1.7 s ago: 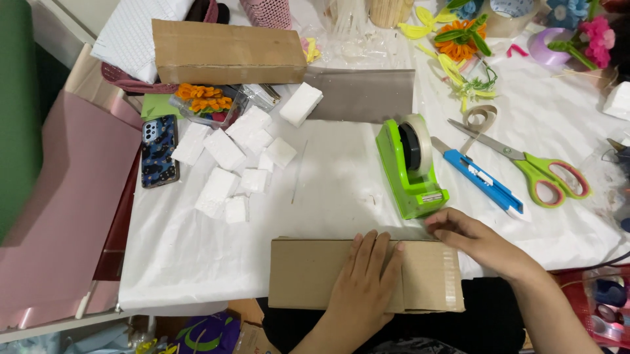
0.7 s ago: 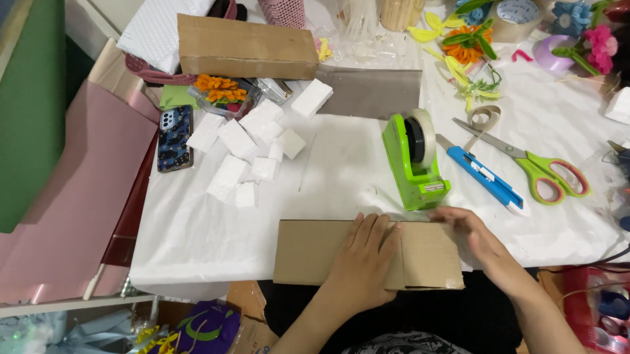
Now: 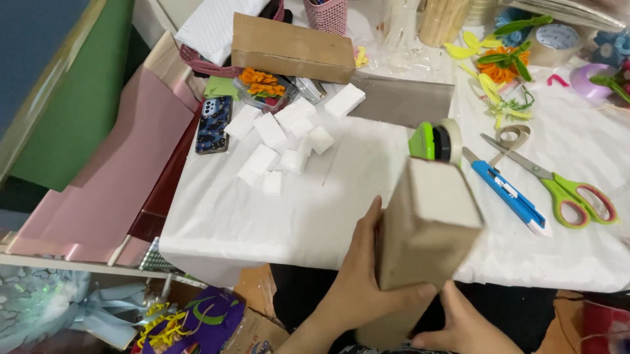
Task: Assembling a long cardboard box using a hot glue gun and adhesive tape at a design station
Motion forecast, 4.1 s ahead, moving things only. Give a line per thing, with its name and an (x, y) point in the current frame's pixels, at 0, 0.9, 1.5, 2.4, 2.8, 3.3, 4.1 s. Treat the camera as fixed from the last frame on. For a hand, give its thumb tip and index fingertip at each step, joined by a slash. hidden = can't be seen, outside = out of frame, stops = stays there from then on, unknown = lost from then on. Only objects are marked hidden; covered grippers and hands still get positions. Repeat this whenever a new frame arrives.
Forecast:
long cardboard box: (418, 251) (499, 272) (457, 257) (446, 250) (447, 256) (450, 256) (452, 268)
green tape dispenser: (433, 148) (439, 167) (430, 157) stops
left hand: (426, 295)/(373, 202) (429, 209)/(423, 187) (424, 194)/(420, 178) (406, 287)/(410, 217) (409, 291)/(406, 218) (406, 295)/(410, 235) (410, 307)/(417, 246)
right hand: (416, 344)/(432, 251) (561, 320)/(533, 234) (510, 295)/(481, 220) (483, 298)/(486, 224) (463, 297)/(466, 220) (453, 296)/(455, 233) (454, 310)/(460, 242)

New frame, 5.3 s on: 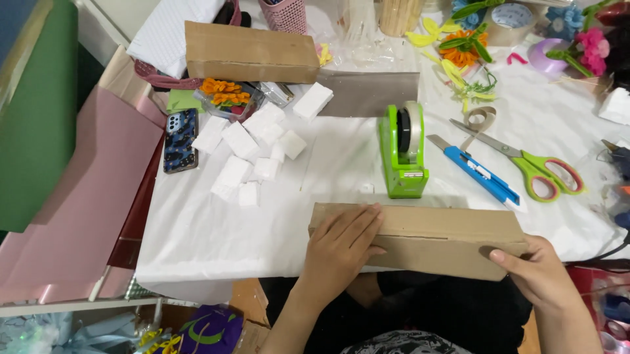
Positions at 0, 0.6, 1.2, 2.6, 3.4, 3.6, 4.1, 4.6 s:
long cardboard box: (417, 240) (418, 241) (420, 237) (449, 264) (427, 238) (424, 234) (424, 227) (428, 223)
left hand: (382, 249)/(379, 215) (385, 226)/(386, 211) (390, 249)/(377, 214) (404, 236)/(389, 229) (408, 272)/(394, 212) (411, 268)/(395, 212) (419, 259)/(397, 189) (408, 256)/(397, 195)
right hand: (495, 253)/(486, 237) (492, 245)/(484, 224) (424, 246)/(426, 210) (416, 252)/(409, 221) (434, 270)/(426, 210) (438, 252)/(435, 198) (426, 165)/(423, 172) (433, 159)/(435, 168)

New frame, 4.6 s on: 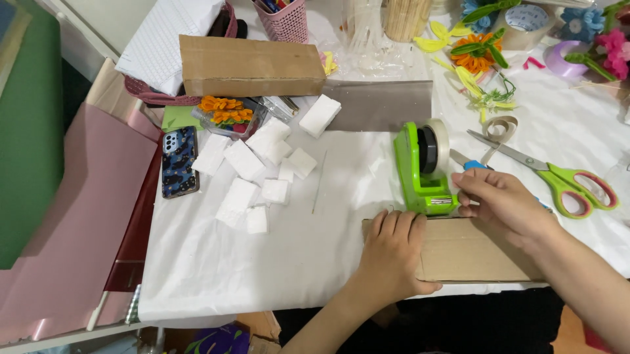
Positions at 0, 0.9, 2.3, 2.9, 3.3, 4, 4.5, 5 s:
long cardboard box: (458, 250) (483, 303) (438, 269) (450, 253) (452, 248) (460, 248) stops
strip of clear tape: (450, 172) (485, 230) (484, 242) (468, 244) (470, 255) (463, 260) (458, 260) (456, 249)
left hand: (437, 285)/(422, 219) (450, 280)/(481, 272) (405, 273)/(423, 245) (421, 284)/(436, 229) (422, 280)/(441, 227) (424, 277)/(442, 217) stops
right hand: (458, 177)/(460, 186) (515, 244)/(509, 253) (509, 254)/(496, 261) (489, 262)/(481, 272) (492, 284)/(488, 291) (483, 290)/(479, 295) (470, 292)/(469, 298) (461, 277)/(461, 278)

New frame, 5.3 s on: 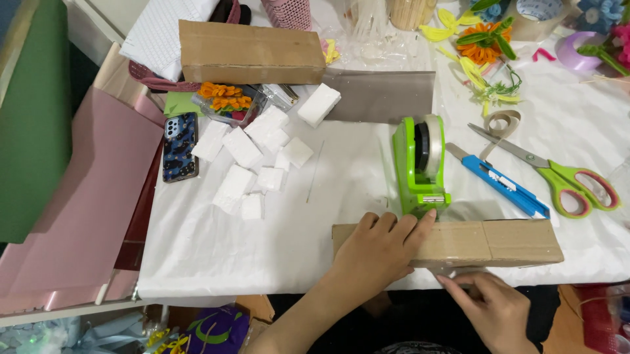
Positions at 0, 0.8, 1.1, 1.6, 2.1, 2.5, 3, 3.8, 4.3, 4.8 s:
long cardboard box: (446, 245) (439, 249) (433, 250) (437, 253) (436, 249) (434, 250) (431, 250) (428, 247) stops
strip of clear tape: (448, 247) (445, 235) (438, 236) (437, 237) (436, 233) (435, 234) (436, 236) (436, 235) (436, 234) (434, 240)
left hand: (406, 265)/(430, 212) (406, 257)/(418, 232) (400, 266)/(414, 245) (398, 263)/(411, 244) (402, 265)/(414, 244) (438, 269)/(419, 224) (441, 268)/(423, 235) (433, 276)/(441, 272) (435, 273)/(432, 269) (426, 290)/(389, 202)
right hand: (448, 276)/(459, 272) (464, 273)/(473, 235) (479, 296)/(486, 245) (563, 235)/(528, 222) (470, 296)/(447, 218) (462, 284)/(434, 231) (464, 284)/(446, 222) (460, 286)/(457, 218) (462, 285)/(460, 221) (456, 287)/(458, 222)

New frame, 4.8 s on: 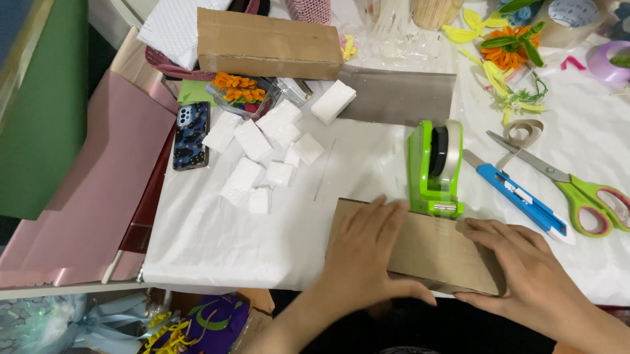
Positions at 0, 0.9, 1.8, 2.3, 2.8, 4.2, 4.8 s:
long cardboard box: (438, 251) (433, 281) (434, 278) (434, 278) (440, 268) (430, 277) (443, 283)
strip of clear tape: (443, 249) (443, 276) (440, 269) (438, 278) (443, 254) (442, 248) (447, 260)
left hand: (431, 300)/(400, 207) (435, 209)/(425, 207) (433, 294)/(436, 281) (422, 267)/(443, 261) (438, 270)/(420, 235) (419, 307)/(415, 253) (409, 277)/(417, 266)
right hand: (462, 297)/(469, 231) (464, 323)/(471, 268) (455, 313)/(465, 264) (456, 312)/(463, 268) (459, 309)/(461, 262) (466, 307)/(444, 282) (470, 236)/(470, 213)

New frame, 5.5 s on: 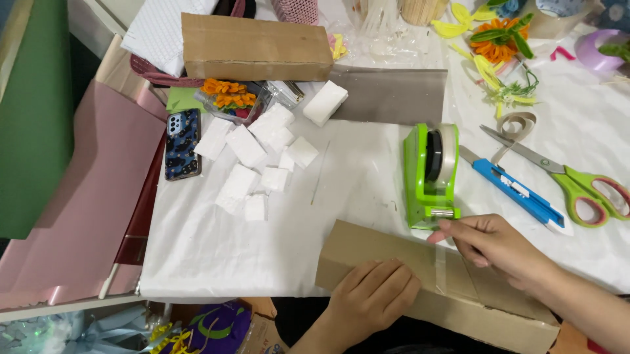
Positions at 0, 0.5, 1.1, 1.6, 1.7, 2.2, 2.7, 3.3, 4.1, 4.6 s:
long cardboard box: (436, 284) (436, 291) (432, 296) (428, 300) (431, 301) (430, 293) (428, 297) (422, 303) (426, 299) (464, 273)
strip of clear tape: (440, 261) (440, 264) (438, 273) (434, 282) (435, 284) (437, 278) (436, 282) (430, 274) (434, 283) hidden
left hand: (405, 286)/(411, 279) (404, 290)/(410, 280) (400, 299)/(409, 291) (404, 302)/(411, 298) (406, 306)/(423, 306) (436, 343)/(434, 301) (428, 315)/(435, 309) (422, 321)/(418, 322) (424, 313)/(428, 292) (434, 334)/(391, 247)
right hand: (447, 225)/(435, 242) (448, 226)/(438, 245) (448, 241)/(439, 255) (440, 262)/(434, 261) (439, 263)/(432, 263) (441, 262)/(436, 261) (438, 268)/(438, 267) (438, 259)/(436, 253) (443, 276)/(433, 245) (559, 315)/(501, 241)

